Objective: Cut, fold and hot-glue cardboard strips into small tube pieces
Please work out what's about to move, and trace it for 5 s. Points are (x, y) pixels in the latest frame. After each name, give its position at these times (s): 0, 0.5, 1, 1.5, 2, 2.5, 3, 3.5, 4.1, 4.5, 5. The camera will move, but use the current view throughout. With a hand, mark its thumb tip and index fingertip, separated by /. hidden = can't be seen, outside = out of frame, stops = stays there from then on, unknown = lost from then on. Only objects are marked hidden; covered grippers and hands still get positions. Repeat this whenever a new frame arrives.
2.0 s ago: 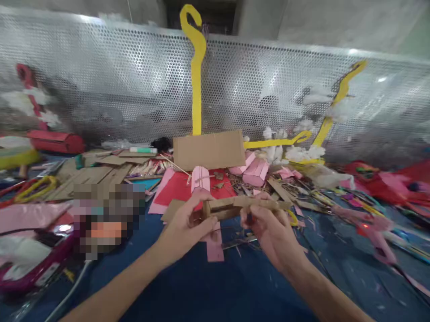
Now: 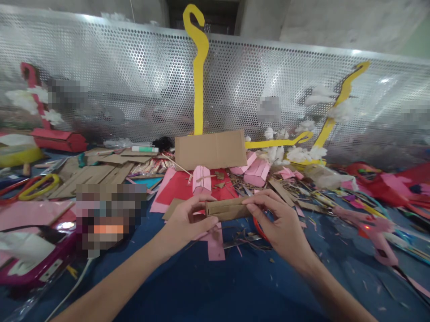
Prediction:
partly built hexagonal cardboard tube: (226, 212) (227, 213) (226, 214) (224, 215) (222, 215) (218, 216) (217, 213) (220, 215) (219, 215) (223, 219) (225, 224)
narrow cardboard strip: (230, 202) (229, 204) (228, 204) (226, 206) (226, 208) (226, 210) (232, 214) (239, 211) (247, 207) (250, 214) (255, 223)
left hand: (219, 219)/(216, 204) (218, 220)/(217, 205) (219, 218)/(218, 204) (219, 218)/(217, 205) (219, 221)/(219, 203) (220, 224)/(220, 202) (221, 227)/(218, 200) (221, 229)/(218, 201) (220, 226)/(217, 200) (225, 235)/(223, 203) (222, 234)/(224, 210)
right hand: (250, 202)/(244, 206) (249, 204)/(243, 207) (248, 206)/(244, 208) (245, 211)/(241, 212) (243, 213)/(243, 215) (241, 216)/(239, 218) (236, 222)/(237, 227) (237, 224)/(236, 226) (253, 215)/(253, 213) (237, 223)/(229, 227) (232, 230)/(234, 240)

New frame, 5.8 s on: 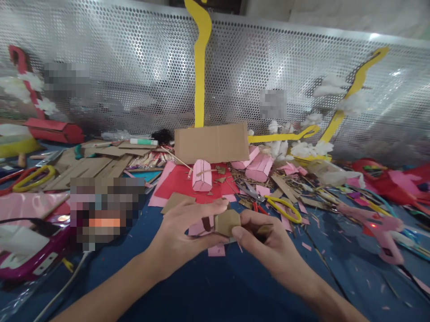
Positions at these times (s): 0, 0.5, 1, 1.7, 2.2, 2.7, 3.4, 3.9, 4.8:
partly built hexagonal cardboard tube: (227, 223) (227, 223) (217, 198) (211, 207) (210, 215) (210, 214) (208, 215) (203, 214) (201, 220)
narrow cardboard strip: (263, 230) (256, 220) (251, 212) (231, 219) (208, 196) (209, 192) (204, 184) (190, 179) (181, 182)
scissors with red and yellow handles: (265, 200) (265, 200) (265, 200) (265, 200) (265, 200) (260, 199) (246, 193) (214, 223) (222, 215)
left hand: (228, 238)/(226, 209) (229, 238)/(225, 209) (210, 205)/(209, 191) (226, 234)/(222, 235) (212, 200)/(211, 211) (213, 201)/(211, 211) (209, 197)/(201, 209) (202, 190)/(201, 199) (206, 202)/(208, 204)
right hand: (233, 226)/(241, 244) (233, 226)/(241, 245) (253, 197)/(249, 205) (237, 212)/(238, 221) (271, 209)/(270, 201) unknown

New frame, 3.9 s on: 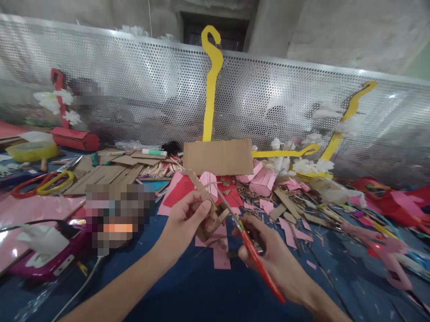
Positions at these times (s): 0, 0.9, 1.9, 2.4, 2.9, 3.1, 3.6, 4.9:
narrow cardboard strip: (202, 191) (194, 193) (198, 189) (201, 196) (202, 197) (204, 196) (201, 199) (202, 200)
scissors with red and yellow handles: (240, 225) (241, 222) (242, 222) (243, 226) (246, 233) (252, 221) (246, 226) (247, 225)
left hand: (213, 201)/(211, 209) (216, 213)/(217, 215) (210, 204)/(212, 204) (219, 213)/(215, 214) (217, 213)/(216, 215) (214, 205)/(216, 208) (218, 212)/(216, 213) (218, 217)/(220, 217)
right hand: (234, 245)/(235, 232) (242, 243)/(245, 224) (236, 240)/(247, 229) (235, 239)/(250, 233) (241, 235)/(257, 239) (240, 231)/(253, 226) (236, 235)/(252, 227) (236, 237)/(251, 227)

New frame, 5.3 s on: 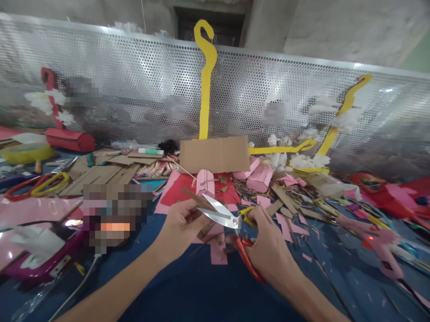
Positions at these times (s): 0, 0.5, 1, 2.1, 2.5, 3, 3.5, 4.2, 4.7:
narrow cardboard strip: (199, 199) (198, 198) (200, 200) (200, 200) (206, 205) (206, 205) (206, 202) stops
right hand: (236, 232)/(250, 228) (241, 232)/(250, 230) (235, 233)/(243, 220) (236, 231)/(247, 232) (230, 237)/(240, 231) (227, 238)/(243, 240) (230, 235)/(242, 232) (227, 238)/(243, 239) (227, 236)/(248, 239)

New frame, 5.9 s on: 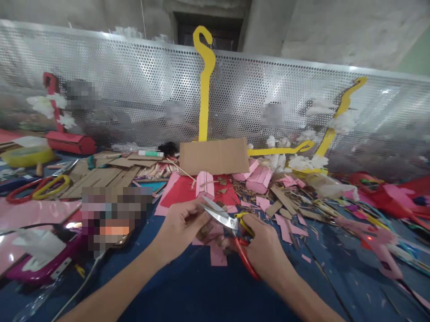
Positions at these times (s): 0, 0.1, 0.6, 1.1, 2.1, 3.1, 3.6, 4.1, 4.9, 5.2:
partly built hexagonal cardboard tube: (206, 231) (205, 231) (208, 234) (209, 235) (208, 231) (207, 223) (211, 220) (222, 218) (225, 219) (228, 218)
narrow cardboard strip: (204, 204) (204, 204) (206, 210) (206, 207) (210, 208) (220, 204) (243, 203) (228, 210) (226, 210) (230, 209)
scissors with red and yellow handles: (234, 224) (234, 224) (233, 226) (233, 225) (232, 227) (255, 211) stops
left hand: (211, 213)/(215, 218) (211, 214)/(216, 218) (214, 218)/(221, 221) (214, 218)/(222, 218) (215, 214)/(219, 217) (202, 198)/(206, 204) (218, 234)/(212, 210) (214, 220)/(217, 206) (217, 218)/(221, 209) (215, 216)/(218, 208)
right hand: (231, 236)/(247, 239) (231, 236)/(244, 236) (228, 239)/(245, 238) (228, 238)/(242, 236) (225, 239)/(241, 242) (259, 208)/(256, 210) (253, 204)/(252, 204) (245, 217)/(243, 216) (245, 217)/(241, 217) (248, 213)/(250, 209)

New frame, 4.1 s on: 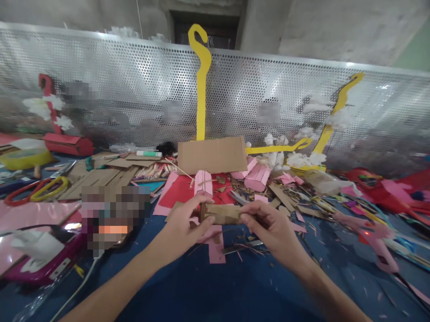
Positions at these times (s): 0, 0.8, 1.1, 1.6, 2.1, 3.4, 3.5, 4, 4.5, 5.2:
partly built hexagonal cardboard tube: (220, 216) (222, 217) (225, 215) (227, 218) (226, 217) (216, 227) (214, 226) (215, 233) stops
narrow cardboard strip: (225, 208) (223, 208) (227, 207) (228, 211) (227, 210) (245, 206) (241, 212) (224, 232) stops
left hand: (212, 219)/(215, 204) (214, 216)/(218, 208) (212, 214)/(216, 207) (213, 214)/(216, 210) (213, 216)/(215, 207) (215, 210)/(213, 198) (214, 208)/(214, 200) (218, 215)/(216, 206) (219, 217)/(218, 209) (220, 222)/(219, 210)
right hand: (242, 215)/(241, 214) (242, 215)/(239, 215) (245, 210)/(247, 207) (249, 208)/(249, 210) (247, 210)/(246, 213) (246, 206)/(248, 210) (242, 211)/(245, 217) (224, 232)/(231, 241) stops

